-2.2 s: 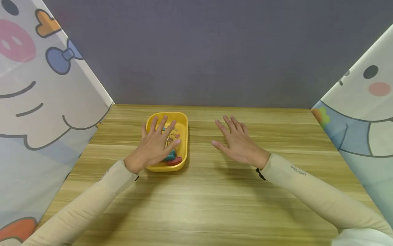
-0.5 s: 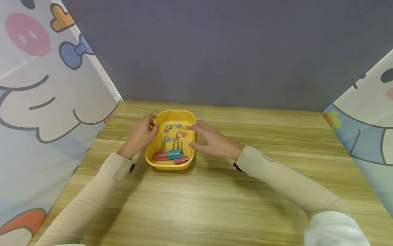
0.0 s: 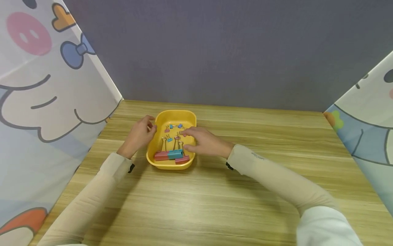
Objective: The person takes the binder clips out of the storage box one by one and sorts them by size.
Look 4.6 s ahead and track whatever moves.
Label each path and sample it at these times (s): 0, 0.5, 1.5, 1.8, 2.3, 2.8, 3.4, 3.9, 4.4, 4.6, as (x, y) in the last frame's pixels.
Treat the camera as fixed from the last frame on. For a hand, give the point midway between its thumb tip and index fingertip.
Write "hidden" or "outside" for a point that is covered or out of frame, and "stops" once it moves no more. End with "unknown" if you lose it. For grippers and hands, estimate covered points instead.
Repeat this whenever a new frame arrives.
large blue binder clip: (176, 154) (176, 154) (174, 155) (174, 155) (174, 151) (177, 139) (194, 126) (208, 123) (211, 127) (210, 131)
right hand: (180, 142) (174, 153) (175, 157) (175, 157) (174, 154) (179, 143) (197, 129) (210, 127) (214, 132) (212, 134)

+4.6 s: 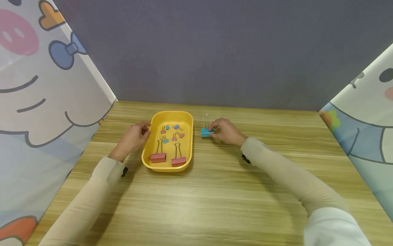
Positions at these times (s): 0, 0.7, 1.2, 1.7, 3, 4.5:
right hand: (209, 135) (208, 135) (209, 135) (208, 127) (174, 141) (158, 161)

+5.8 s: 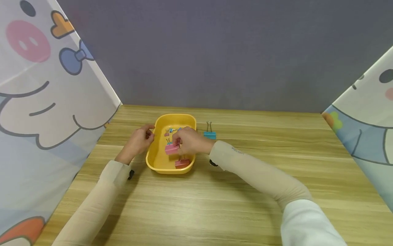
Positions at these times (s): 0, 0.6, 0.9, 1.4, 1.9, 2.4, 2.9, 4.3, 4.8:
large pink binder clip: (173, 149) (195, 132) (204, 128) (214, 127) (222, 132) (223, 135) (222, 135) hidden hidden
right hand: (174, 152) (199, 135) (208, 131) (219, 129) (226, 134) (227, 136) (226, 137) (202, 138) (188, 145)

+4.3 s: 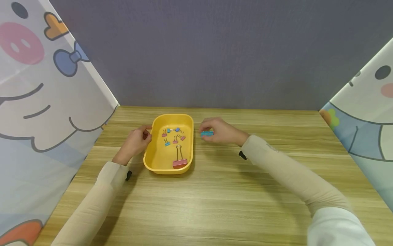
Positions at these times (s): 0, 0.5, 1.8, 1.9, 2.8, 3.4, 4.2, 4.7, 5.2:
large pink binder clip: (180, 164) (180, 164) (179, 163) (179, 163) (176, 163) (176, 155) (195, 135) (209, 129) (229, 130)
right hand: (199, 138) (185, 145) (180, 165) (180, 165) (178, 165) (181, 156) (201, 137) (215, 134) (235, 135)

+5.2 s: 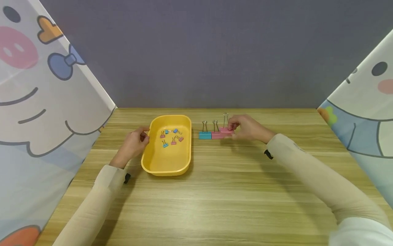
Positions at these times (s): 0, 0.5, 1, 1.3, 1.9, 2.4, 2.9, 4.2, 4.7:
large pink binder clip: (227, 131) (235, 132) (231, 135) (230, 135) (230, 135) hidden hidden (230, 134) (230, 134)
right hand: (233, 135) (241, 136) (237, 137) (236, 136) (235, 136) (219, 131) (204, 129) (164, 144) (163, 145)

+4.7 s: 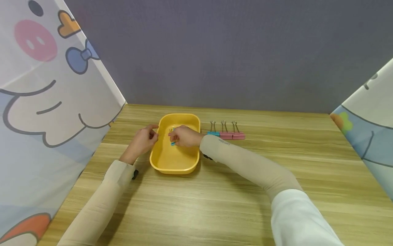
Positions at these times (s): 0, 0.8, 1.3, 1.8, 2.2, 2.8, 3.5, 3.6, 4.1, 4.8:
small blue binder clip: (173, 144) (172, 146) (172, 143) (179, 132) (187, 130) (204, 136) (209, 155) stops
right hand: (171, 144) (171, 148) (170, 146) (179, 134) (187, 132) (206, 139) (209, 158) (209, 158) (208, 158) (204, 138)

